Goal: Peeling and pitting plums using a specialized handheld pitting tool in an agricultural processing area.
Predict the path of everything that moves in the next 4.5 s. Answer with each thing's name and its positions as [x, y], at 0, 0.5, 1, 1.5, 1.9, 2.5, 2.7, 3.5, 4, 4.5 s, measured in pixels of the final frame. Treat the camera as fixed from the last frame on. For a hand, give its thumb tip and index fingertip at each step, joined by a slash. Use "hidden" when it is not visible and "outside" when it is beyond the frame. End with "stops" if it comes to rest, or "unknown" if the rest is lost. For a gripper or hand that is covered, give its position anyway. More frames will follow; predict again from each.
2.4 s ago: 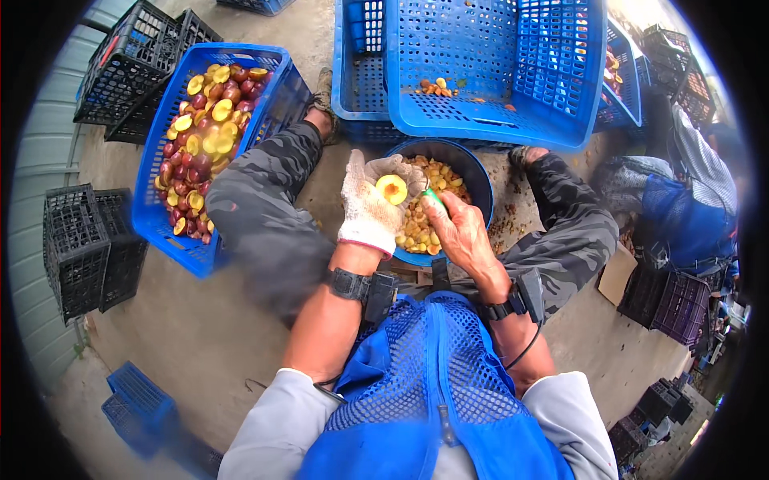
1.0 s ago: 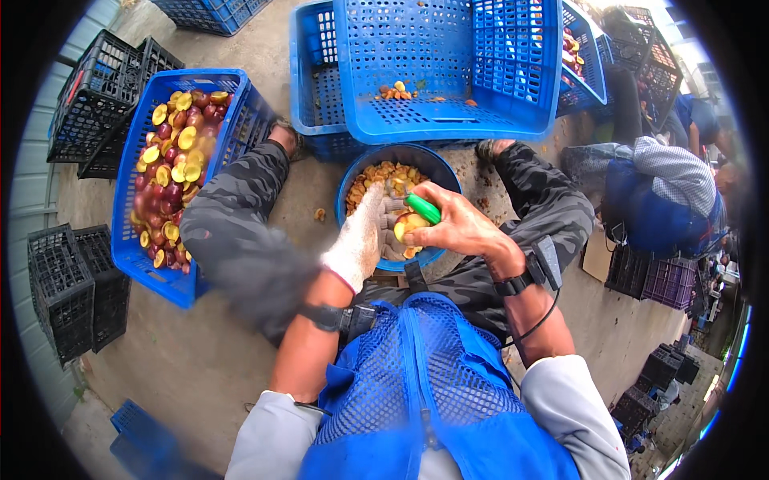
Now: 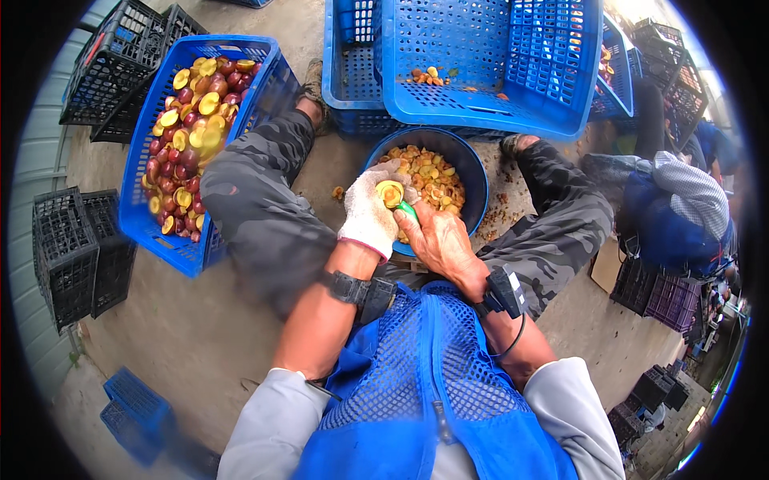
green-handled pitting tool: [407, 211] [404, 251] [454, 199] [488, 188] [599, 119] [554, 89] [553, 102] [653, 92] [608, 85] [623, 107]
yellow-fleshed plum half: [389, 193] [394, 207] [384, 177] hidden hidden hidden hidden hidden hidden hidden
nearly empty blue plastic crate: [487, 54] [487, 54] [487, 54] [487, 54] [487, 54] [438, 23] [434, 24] hidden outside [336, 46]
left hand: [386, 174]/[397, 167] [402, 189]/[411, 180] [376, 157]/[394, 155] [198, 97]/[212, 94] [337, 45]/[332, 43] outside [304, 7]/[293, 4] unknown
right hand: [409, 222]/[415, 218] [400, 232]/[409, 265] [450, 207]/[464, 213] [488, 194]/[490, 205] [591, 113]/[593, 123] [539, 82]/[542, 95] [540, 96]/[547, 106] [630, 49]/[634, 70] [606, 71]/[619, 63] [604, 92]/[627, 95]

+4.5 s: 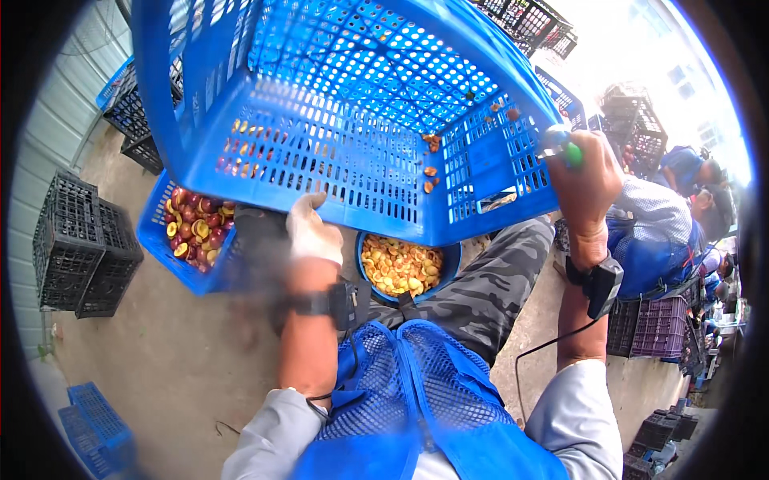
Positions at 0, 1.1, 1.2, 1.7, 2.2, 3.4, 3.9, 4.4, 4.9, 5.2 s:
green-handled pitting tool: [572, 154] [552, 239] [507, 181] [531, 246] [496, 175] hidden [481, 109] [455, 220] [471, 241] [481, 271]
nearly empty blue plastic crate: [354, 114] [338, 96] [306, 72] [328, 100] [327, 100] [181, 136] [142, 388] [169, 420] stops
left hand: [323, 195]/[317, 184] [296, 190]/[303, 177] [297, 195]/[293, 183] [292, 202]/[293, 185] [310, 203]/[309, 185] [105, 295]/[104, 269] [178, 427]/[172, 424] [192, 352]/[186, 348] [233, 205]/[227, 207] [239, 193]/[210, 188]
right hand: [556, 146]/[573, 142] [536, 205]/[564, 213] [510, 178]/[532, 181] [518, 190]/[540, 194] [508, 170]/[521, 169] unknown

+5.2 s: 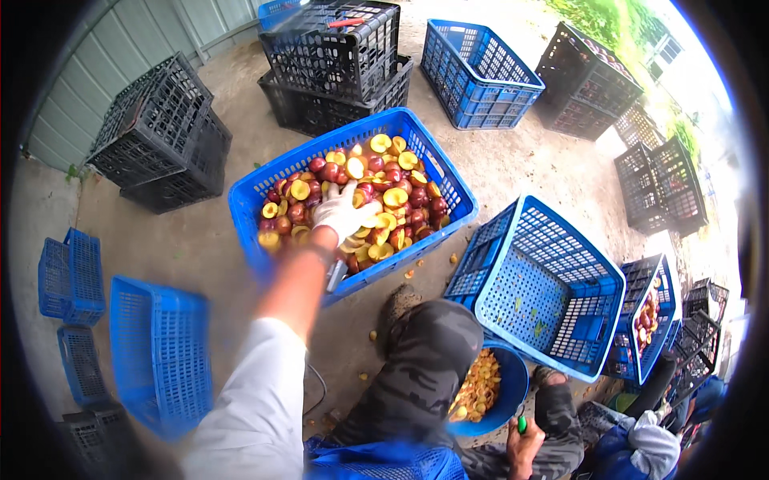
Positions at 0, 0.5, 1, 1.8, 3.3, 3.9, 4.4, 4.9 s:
green-handled pitting tool: [521, 425] [515, 346] [400, 266] [358, 320] [566, 357] [547, 348] [430, 193] [385, 197]
left hand: [381, 214]/[352, 182] [371, 226]/[363, 216] [319, 146]/[308, 131] [328, 125]/[313, 138] [362, 272]/[353, 257] [381, 262]/[366, 255] [391, 263]/[379, 255] [392, 265]/[380, 259]
right hand: [515, 426]/[523, 432] [511, 347]/[517, 344] [405, 265]/[406, 246] [372, 299]/[374, 290] [557, 363]/[563, 359] [547, 352]/[556, 351] [435, 211]/[446, 202] [539, 371]/[545, 369]

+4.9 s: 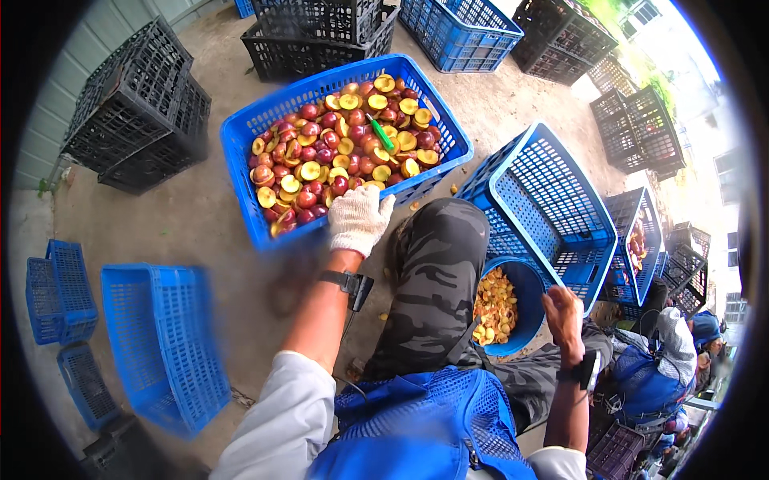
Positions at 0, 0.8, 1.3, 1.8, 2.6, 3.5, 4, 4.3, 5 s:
green-handled pitting tool: [381, 133] [362, 128] [483, 149] [285, 367] stops
blue crate full of halved plums: [346, 150] [364, 149] [364, 149] [364, 149] [364, 149] [364, 149] [364, 149] [364, 149] [366, 175]
round blue bucket of plum pits: [502, 307] [502, 307] [502, 307] [502, 307] [513, 306] [388, 339] [307, 359] [315, 385] [315, 385]
left hand: [393, 202]/[379, 198] [384, 152]/[373, 152] [516, 213]/[511, 211] [500, 265]/[492, 240] [491, 275]/[480, 275] [174, 250]/[177, 199] [282, 340]/[268, 318] [244, 332]/[231, 322] [276, 229]/[287, 218]
right hand: [549, 302]/[554, 300] [534, 346]/[539, 342] [549, 330]/[554, 327] [564, 321]/[565, 322] [549, 323]/[546, 324] [595, 181]/[572, 150] [348, 348]/[362, 342] [404, 260]/[396, 247] [494, 151]/[505, 145]

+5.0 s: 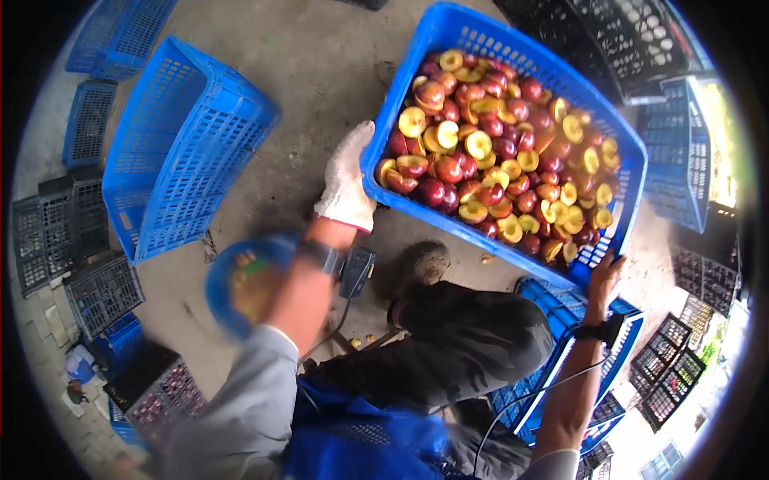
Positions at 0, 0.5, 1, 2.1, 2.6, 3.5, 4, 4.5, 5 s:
blue crate full of halved plums: [507, 154] [520, 161] [518, 165] [544, 156] [534, 154] [534, 135] [539, 151] [550, 157] [518, 139]
left hand: [371, 121]/[394, 119] [437, 194]/[418, 164] [465, 196]/[468, 156] unknown
right hand: [609, 253]/[619, 257] [625, 225]/[635, 229] [598, 242]/[614, 242] [476, 387]/[479, 385] [455, 387]/[457, 387] [461, 380]/[464, 377] [479, 389]/[484, 388] [516, 382]/[529, 384] [513, 355]/[518, 364]

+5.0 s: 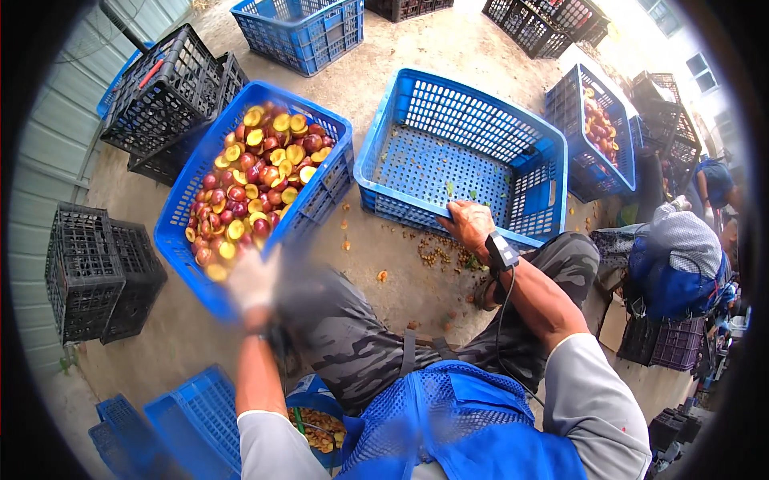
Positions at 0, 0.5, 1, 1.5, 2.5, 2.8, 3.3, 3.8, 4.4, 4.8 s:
blue crate full of halved plums: [255, 192] [249, 197] [236, 254] [244, 174] stops
left hand: [275, 274]/[278, 273] [262, 289]/[264, 286] [250, 328]/[253, 328] [288, 273]/[291, 278] [364, 290]/[380, 285] [333, 293]/[344, 293] [426, 365]/[425, 361] [377, 311]/[372, 320] [566, 213]/[554, 235] [516, 150]/[517, 160]
right hand: [443, 225]/[457, 220] [486, 205]/[490, 190] [471, 258]/[482, 253] [560, 270]/[559, 266] [684, 177]/[679, 188] [659, 156]/[655, 165] [634, 80]/[628, 89] [632, 115]/[632, 126] [604, 51]/[603, 61] [575, 32]/[574, 41]

